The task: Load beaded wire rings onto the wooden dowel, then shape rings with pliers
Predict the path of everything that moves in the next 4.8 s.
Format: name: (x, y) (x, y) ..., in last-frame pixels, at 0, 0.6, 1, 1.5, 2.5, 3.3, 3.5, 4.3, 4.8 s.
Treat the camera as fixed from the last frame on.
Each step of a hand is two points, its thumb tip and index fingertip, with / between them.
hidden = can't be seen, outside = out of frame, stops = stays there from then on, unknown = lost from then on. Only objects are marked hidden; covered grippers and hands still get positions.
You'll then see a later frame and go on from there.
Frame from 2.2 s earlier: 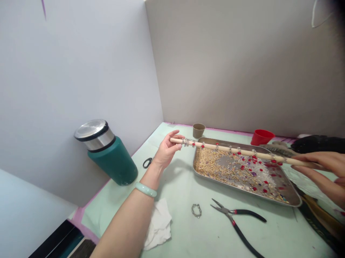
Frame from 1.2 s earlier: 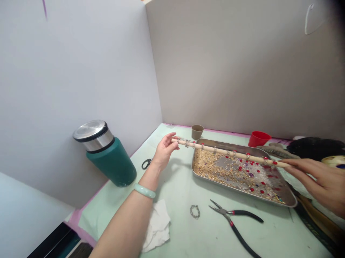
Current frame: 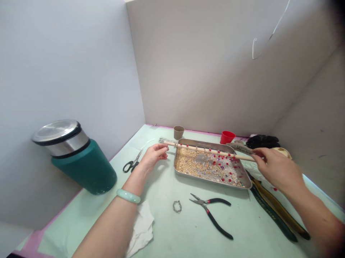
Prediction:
black and red needle-nose pliers: (207, 206) (208, 210) (210, 180) (214, 181) (216, 180) stops
small beaded wire ring: hidden (172, 153) (184, 154) (196, 160) (198, 162) (200, 165) stops
left hand: (168, 148)/(168, 147) (171, 148)/(173, 153) (181, 154)/(183, 155) (197, 164)/(196, 155) (199, 160)/(197, 165) (202, 167)/(199, 168) (203, 165)/(201, 170) (201, 168)/(199, 173) (201, 165)/(200, 170)
right hand: (250, 156)/(251, 155) (211, 221)/(205, 204) (214, 184)/(202, 184) (211, 183)/(207, 181) (212, 184)/(212, 178) (213, 183)/(214, 179) (213, 183)/(214, 181) (211, 182)/(210, 183) (213, 184)/(212, 181)

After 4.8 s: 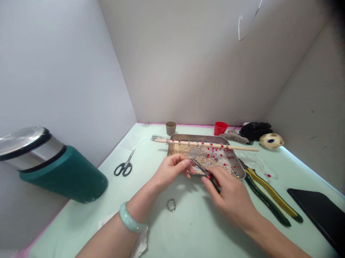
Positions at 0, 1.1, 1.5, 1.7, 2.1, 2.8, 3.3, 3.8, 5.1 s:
left hand: (191, 161)/(191, 166) (192, 165)/(191, 169) (193, 167)/(192, 171) (192, 167)/(192, 171) (194, 166)/(191, 165) (193, 167)/(191, 159) (192, 167)/(189, 160) (192, 165)/(192, 158) (188, 165)/(187, 164)

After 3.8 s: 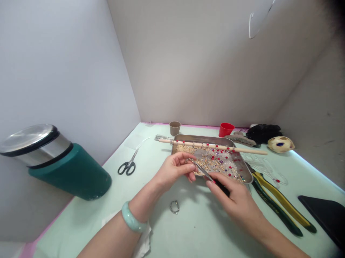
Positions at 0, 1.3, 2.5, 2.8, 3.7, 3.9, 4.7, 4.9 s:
left hand: (197, 166)/(197, 160) (194, 167)/(192, 165) (199, 168)/(194, 166) (199, 167)/(195, 165) (196, 168)/(197, 169) stops
right hand: (209, 182)/(205, 180) (210, 184)/(207, 176) (210, 182)/(209, 172) (211, 182)/(210, 171) (207, 182)/(201, 183) (208, 182)/(201, 187) (211, 186)/(208, 174) (212, 183)/(209, 171)

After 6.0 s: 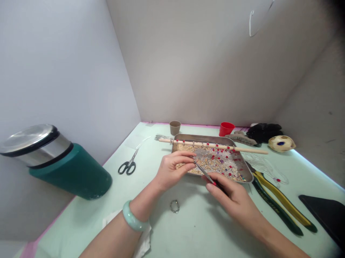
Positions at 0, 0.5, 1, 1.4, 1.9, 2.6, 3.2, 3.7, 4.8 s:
left hand: (195, 165)/(198, 164) (196, 165)/(194, 165) (195, 167)/(194, 157) (195, 162)/(192, 162) (193, 158)/(194, 163) (194, 158)/(194, 166) (193, 158)/(195, 160) (195, 159)/(197, 161) (195, 162)/(201, 160)
right hand: (207, 183)/(202, 179) (208, 185)/(206, 176) (208, 184)/(205, 177) (208, 184)/(205, 178) (208, 182)/(203, 178) (208, 183)/(203, 176) (213, 177)/(204, 179) (215, 178)/(203, 184) (216, 177)/(205, 186)

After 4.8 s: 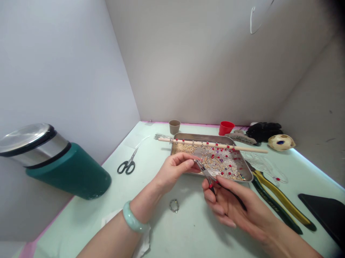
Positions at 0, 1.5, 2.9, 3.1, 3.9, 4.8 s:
left hand: (195, 161)/(200, 160) (198, 164)/(203, 171) (194, 157)/(198, 167) (192, 158)/(194, 169) (191, 154)/(191, 170) (188, 152)/(187, 169)
right hand: (216, 176)/(205, 185) (215, 176)/(206, 184) (214, 177)/(204, 182) (212, 181)/(206, 177) (210, 186)/(207, 177) (209, 187)/(207, 180)

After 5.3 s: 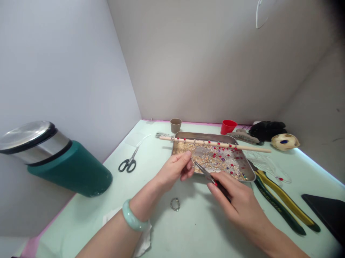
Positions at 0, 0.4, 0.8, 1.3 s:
left hand: (191, 151)/(188, 168) (193, 154)/(185, 168) (191, 151)/(189, 167) (193, 156)/(194, 163)
right hand: (211, 186)/(207, 181) (210, 183)/(207, 193) (209, 179)/(206, 190) (211, 179)/(206, 187)

